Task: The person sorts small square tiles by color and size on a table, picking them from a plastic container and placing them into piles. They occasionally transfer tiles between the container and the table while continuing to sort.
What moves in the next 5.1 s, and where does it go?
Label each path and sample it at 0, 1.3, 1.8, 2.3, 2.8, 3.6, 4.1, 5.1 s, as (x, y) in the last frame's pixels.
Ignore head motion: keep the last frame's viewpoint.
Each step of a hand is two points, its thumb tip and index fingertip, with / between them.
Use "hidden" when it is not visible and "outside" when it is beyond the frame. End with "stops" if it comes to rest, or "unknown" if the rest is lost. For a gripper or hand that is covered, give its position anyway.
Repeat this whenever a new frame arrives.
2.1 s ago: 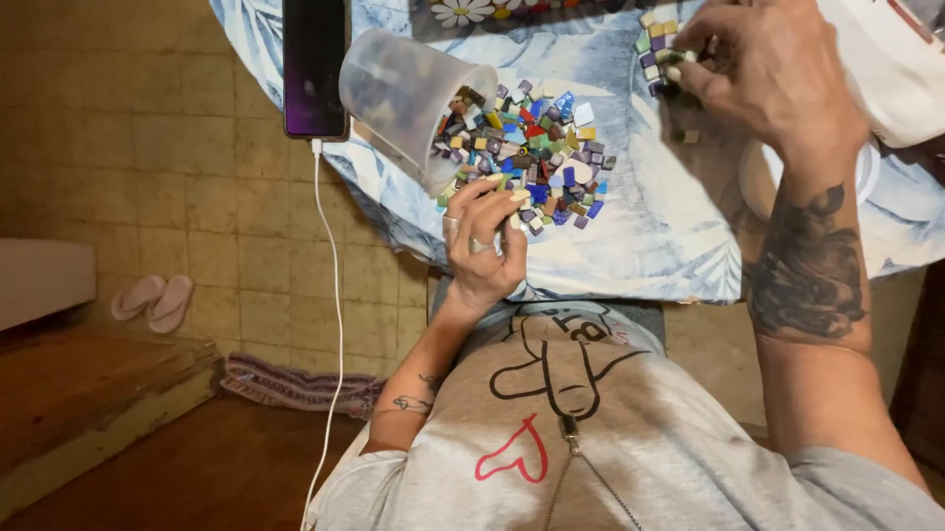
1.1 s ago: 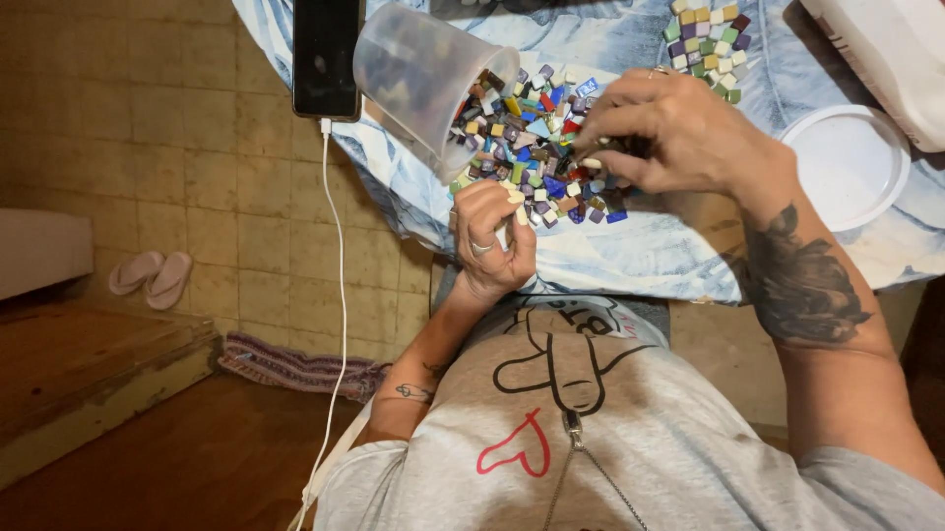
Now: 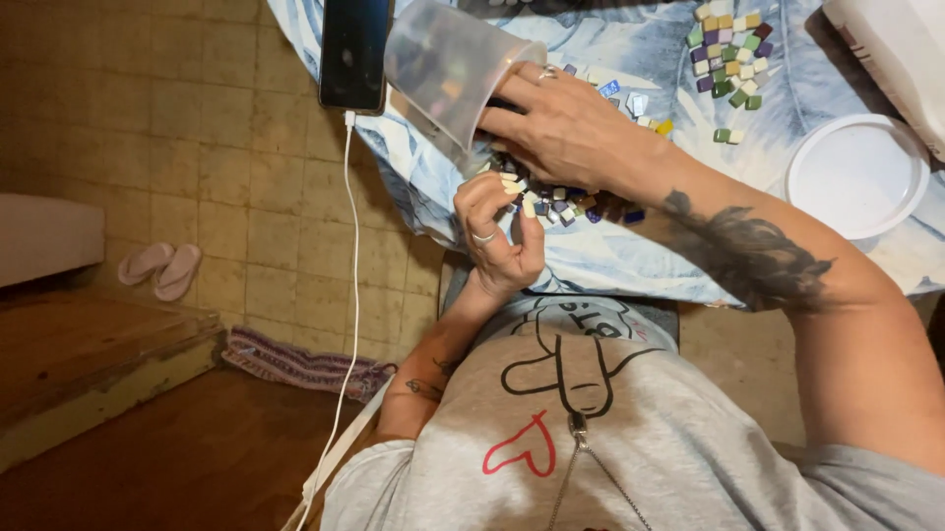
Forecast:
left hand: (523, 210)/(512, 195) (516, 206)/(504, 196) (516, 209)/(502, 197) (510, 211)/(496, 202) (492, 217)/(482, 225) (490, 216)/(477, 221) (486, 275)/(473, 219) (483, 266)/(470, 218)
right hand: (502, 140)/(461, 108) (449, 106)/(413, 75) (527, 154)/(514, 139) (568, 150)/(549, 140) (507, 153)/(502, 140) (523, 123)/(539, 136) (512, 140)/(516, 135) (504, 176)/(488, 155)

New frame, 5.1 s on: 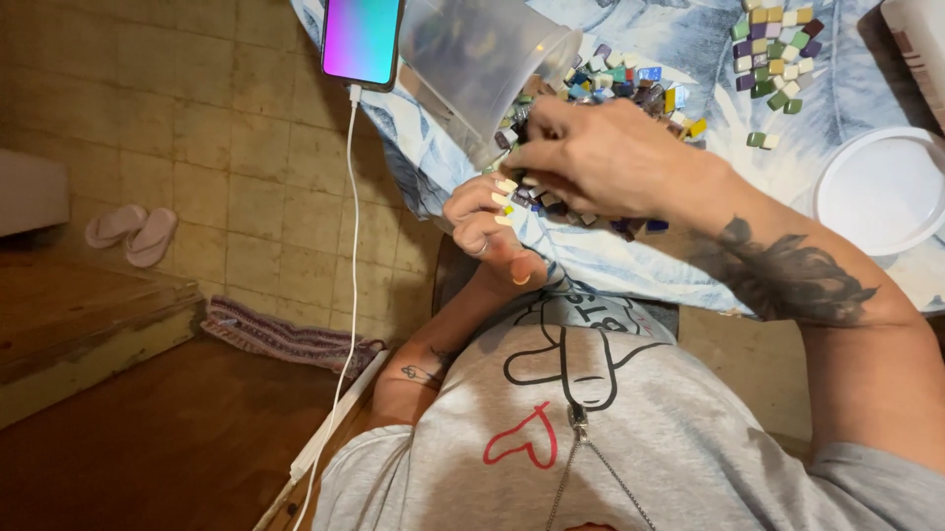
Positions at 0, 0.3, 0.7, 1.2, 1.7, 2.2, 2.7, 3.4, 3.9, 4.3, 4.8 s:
green square tile: hidden hidden hidden hidden hidden (554, 150) (795, 105) stops
small dark tile: hidden hidden hidden hidden hidden hidden hidden hidden hidden (566, 186) (552, 244)
left hand: (519, 276)/(502, 220) (491, 201)/(487, 189) (500, 177)/(489, 164) (489, 185)/(481, 174) (483, 198)/(469, 166) (482, 179)/(483, 169) (727, 177)/(736, 163) (754, 221)/(787, 183) (480, 203)/(472, 183) (489, 190)/(480, 181) (550, 262)/(548, 254)
right hand: (537, 172)/(519, 149) (546, 174)/(522, 146) (533, 165)/(529, 146) (519, 166)/(534, 151) (526, 175)/(528, 147) (557, 153)/(548, 141) (832, 103)/(818, 94) (822, 142)/(825, 109) (553, 207)/(554, 192) (576, 191)/(580, 181) (556, 263)/(553, 240)

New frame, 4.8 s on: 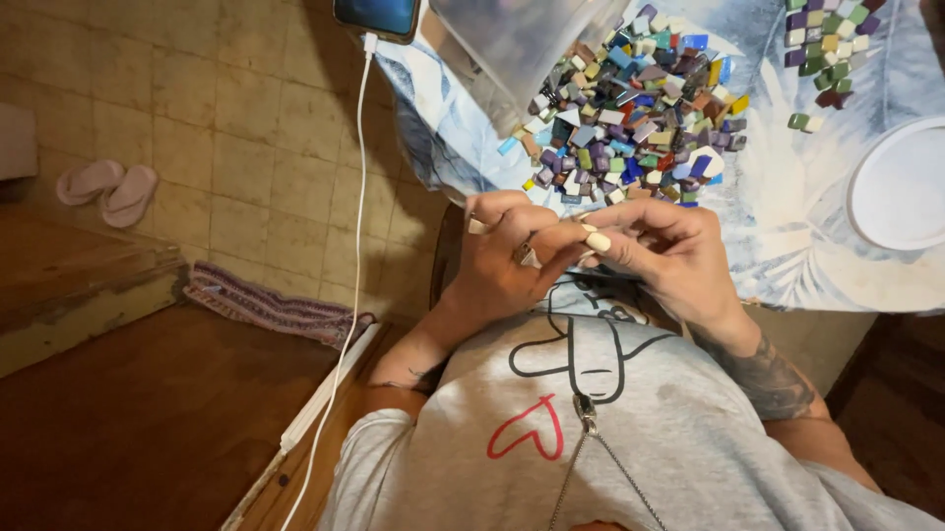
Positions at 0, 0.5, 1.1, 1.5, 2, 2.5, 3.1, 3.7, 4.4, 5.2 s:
small dark tile: (583, 226) (846, 89) (850, 85) (850, 85) (850, 85) hidden hidden hidden hidden hidden
purple square tile: hidden hidden hidden (565, 183) (654, 184) (545, 162) hidden hidden hidden hidden
purple square tile: hidden hidden hidden (641, 177) (662, 190) (705, 188) hidden hidden hidden hidden
purple square tile: hidden hidden hidden hidden hidden hidden hidden hidden (670, 184) (866, 88)
left hand: (586, 245)/(583, 236) (556, 187)/(532, 170) (556, 175)/(541, 171) (558, 189)/(559, 184) (636, 179)/(638, 193) (530, 175)/(534, 164) (584, 173)/(586, 156) (600, 167)/(599, 152) (643, 212)/(653, 192) (525, 185)/(531, 169)
right hand: (586, 245)/(585, 221) (879, 93)/(880, 99) (580, 179)/(595, 163) (634, 191)/(647, 167) (680, 189)/(660, 170) (716, 193)/(725, 176) (602, 188)/(622, 174) (651, 191)/(673, 185) (685, 196)/(676, 199) (871, 93)/(894, 86)

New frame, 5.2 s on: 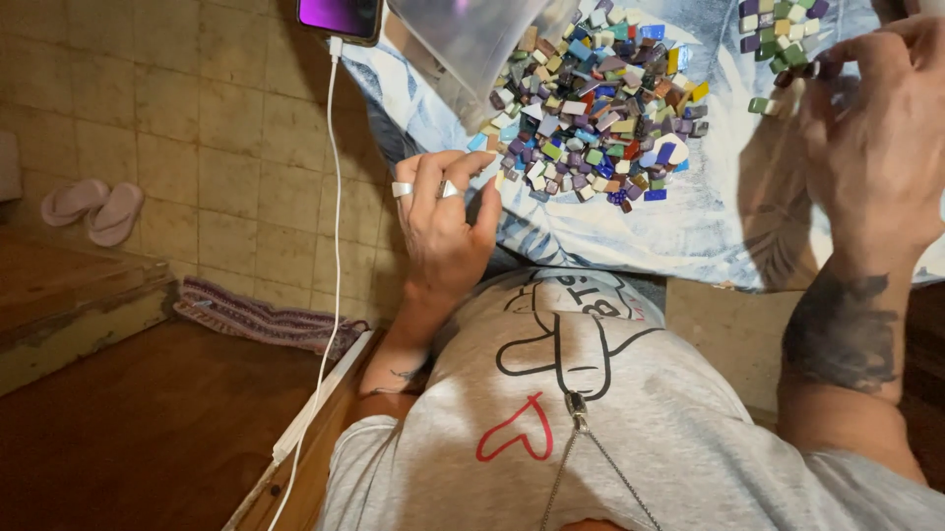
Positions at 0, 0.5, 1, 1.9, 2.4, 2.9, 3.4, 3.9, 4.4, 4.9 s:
purple square tile: (817, 66) (836, 66) stops
purple square tile: hidden (514, 145) (521, 147) (664, 149) (674, 206) (816, 74) (815, 107) stops
left hand: (486, 174)/(490, 157) (515, 155)/(505, 141) (511, 150)/(511, 140) (660, 158)/(668, 138) (689, 211)/(689, 194) (506, 186)/(511, 176) (512, 183)/(530, 176) (554, 176)/(557, 161) (567, 168)/(562, 162) (587, 178)/(585, 166)
right hand: (819, 70)/(839, 62) (529, 162)/(533, 138) (559, 153)/(566, 140) (677, 164)/(715, 133) (679, 211)/(690, 195) (830, 83)/(835, 75) (681, 144)/(695, 139) (590, 161)/(600, 146) (600, 174)/(609, 159) (633, 178)/(642, 152)

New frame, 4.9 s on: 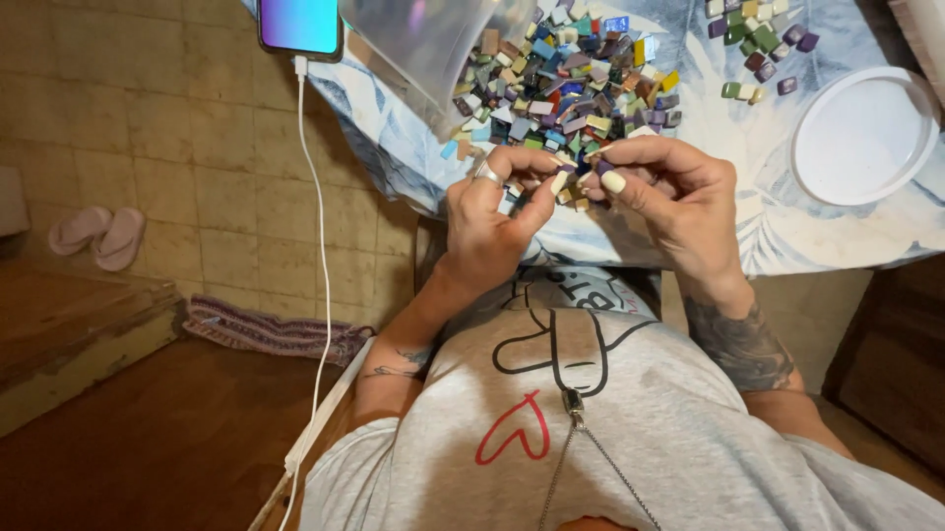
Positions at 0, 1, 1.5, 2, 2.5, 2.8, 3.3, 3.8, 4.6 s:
purple square tile: (569, 170) (581, 179) (603, 185) (613, 176) (611, 176) (616, 177) (620, 206) (805, 61) (789, 68)
purple square tile: (604, 168) (616, 177) (628, 188) (631, 183) (629, 182) (637, 184) (731, 122) (817, 66) (792, 87)
left hand: (553, 179)/(549, 168) (586, 187)/(578, 165) (592, 177)/(600, 174) (592, 183)/(612, 172) (585, 182)/(609, 171) (587, 188)/(615, 176) (616, 223)/(640, 225) (460, 200)/(467, 173) (474, 191)/(475, 173)
right hand: (601, 175)/(608, 148) (618, 195)/(625, 158) (618, 196)/(636, 174) (624, 192)/(643, 173) (624, 196)/(662, 152) (626, 192)/(653, 168) (635, 236)/(631, 201) (820, 69)/(818, 43) (556, 162)/(554, 142)

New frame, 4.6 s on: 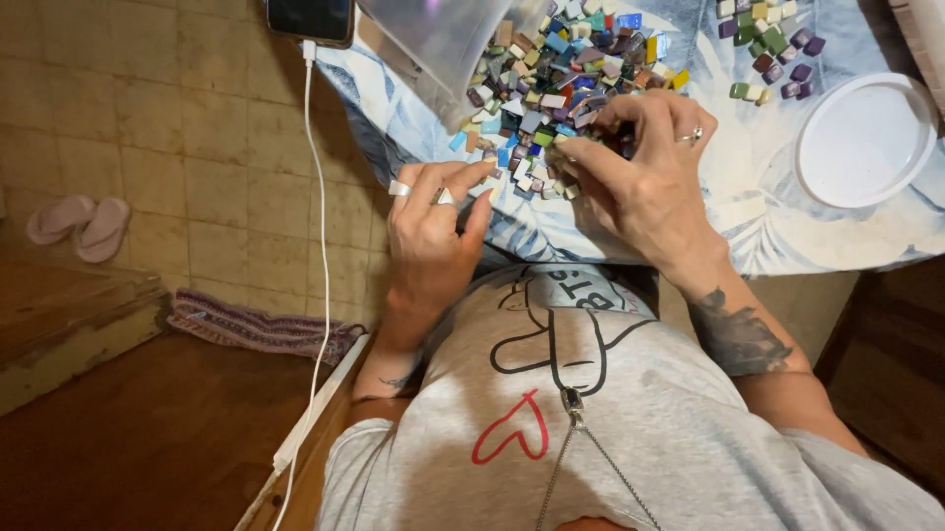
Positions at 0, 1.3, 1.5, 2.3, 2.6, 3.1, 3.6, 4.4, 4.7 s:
purple square tile: hidden (494, 149) (496, 147) (542, 154) (547, 155) hidden hidden hidden hidden
left hand: (489, 182)/(492, 163) (496, 154)/(477, 160) (494, 149)/(483, 157) (537, 165)/(545, 144) (548, 184)/(547, 145) (521, 212)/(534, 192) (499, 163)/(506, 146) (519, 146)/(515, 130) (552, 135)/(550, 111)
right hand: (568, 156)/(568, 136) (623, 173)/(621, 135) (624, 172)/(621, 135) (604, 179)/(600, 155) (608, 170)/(609, 147) (596, 177)/(601, 165) (546, 146)/(532, 115) (531, 131)/(539, 128) (574, 123)/(561, 116)

